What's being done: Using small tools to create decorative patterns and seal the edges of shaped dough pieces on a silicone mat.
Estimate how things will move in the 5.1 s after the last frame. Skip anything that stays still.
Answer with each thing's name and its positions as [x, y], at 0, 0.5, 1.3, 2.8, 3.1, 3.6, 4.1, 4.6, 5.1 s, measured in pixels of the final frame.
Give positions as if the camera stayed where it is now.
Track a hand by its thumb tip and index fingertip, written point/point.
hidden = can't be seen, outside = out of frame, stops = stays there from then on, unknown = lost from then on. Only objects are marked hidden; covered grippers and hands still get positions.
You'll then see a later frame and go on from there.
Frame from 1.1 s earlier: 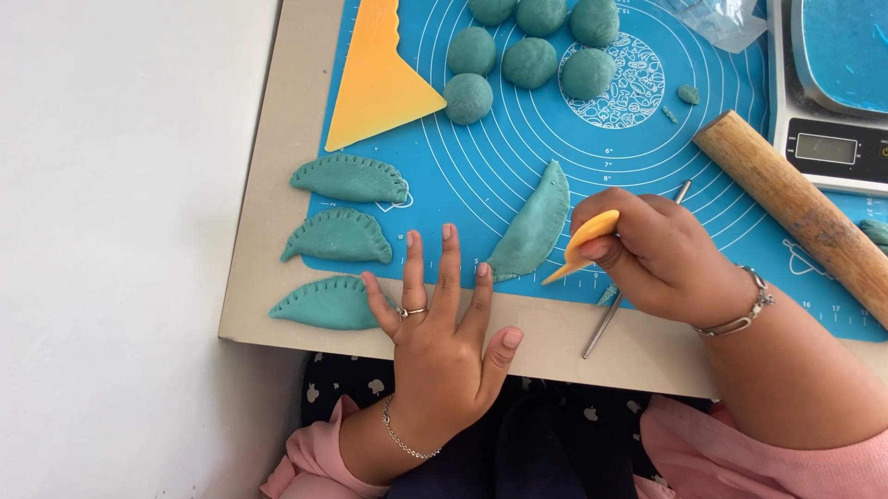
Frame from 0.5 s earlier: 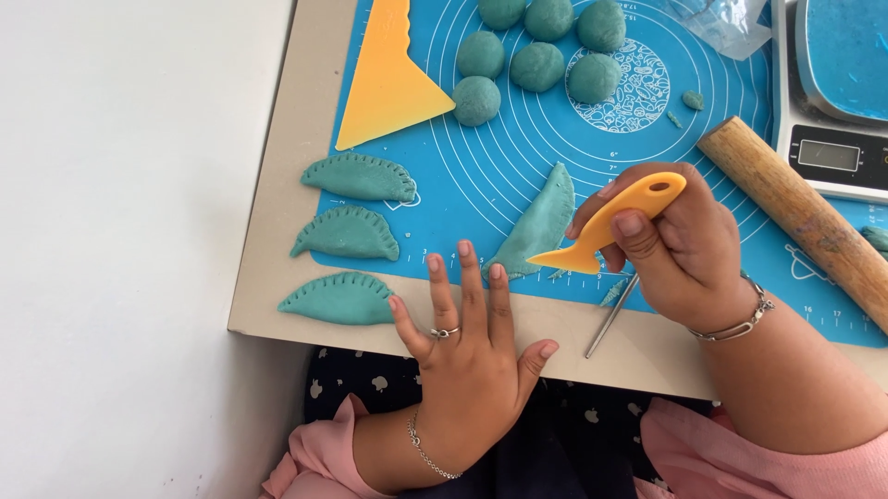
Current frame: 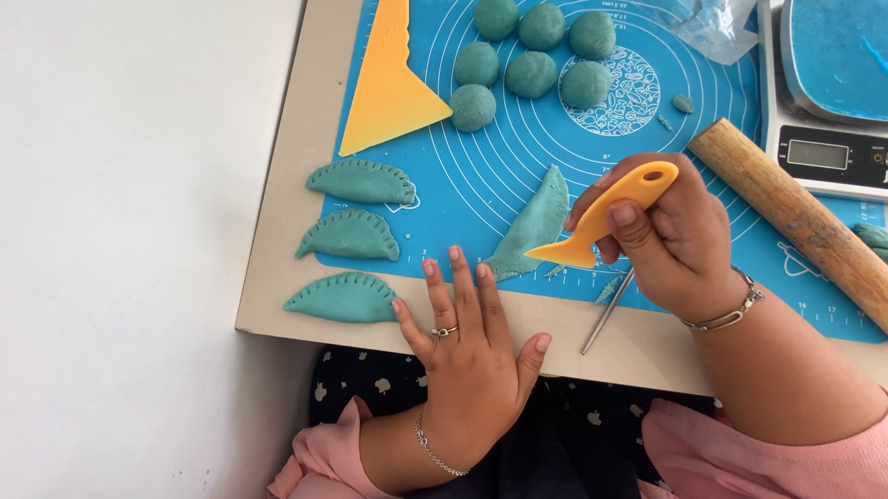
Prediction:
small yellow plastic scraper: [598, 219] [602, 215] [620, 209] [620, 208] [624, 207] [619, 208] [595, 227] [584, 227] [550, 262]
left hand: [547, 331]/[483, 266] [553, 336]/[491, 266] [561, 341]/[515, 266] [564, 347]/[536, 265] [565, 348]/[542, 265] [563, 344]/[521, 265] [564, 344]/[514, 262] [554, 374]/[510, 284] [537, 363]/[492, 282]
right hand: [619, 204]/[612, 190] [621, 197]/[616, 182] [645, 194]/[640, 175] [646, 188]/[639, 173] [649, 189]/[646, 173] [641, 191]/[631, 176] [605, 216]/[598, 196] [581, 225]/[576, 197] [553, 265]/[534, 251]

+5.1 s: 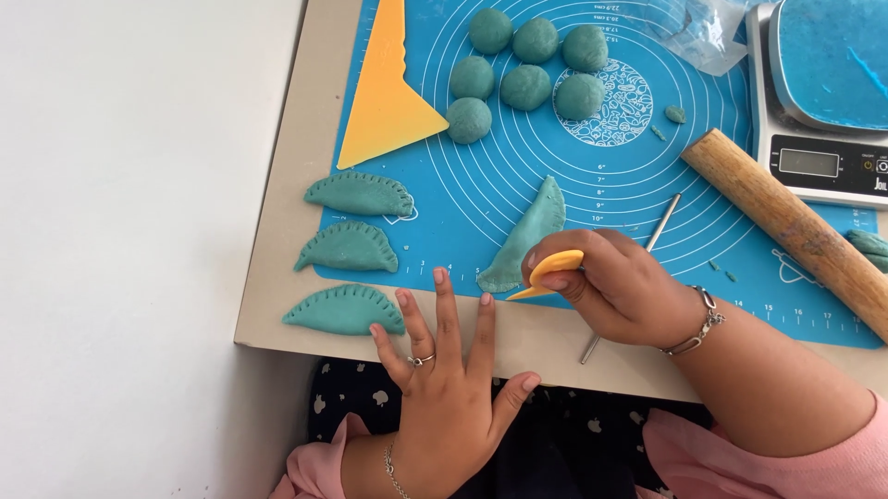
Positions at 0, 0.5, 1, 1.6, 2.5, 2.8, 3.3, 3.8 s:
small yellow plastic scraper: [548, 274] [539, 268] [535, 271] [529, 261] [678, 211] [684, 194] [666, 195] [654, 212]
left hand: [538, 376]/[491, 295] [518, 349]/[466, 280] [519, 343]/[476, 272] [506, 355]/[479, 271] [537, 359]/[493, 299] [537, 366]/[509, 310] [553, 372]/[518, 309] [547, 373]/[499, 307]
right hand: [552, 278]/[532, 264] [537, 274]/[526, 257] [536, 278]/[530, 255] [532, 262]/[530, 239] [733, 201]/[718, 176] [736, 178]/[723, 155] [695, 180]/[700, 158] [662, 211]/[676, 192]

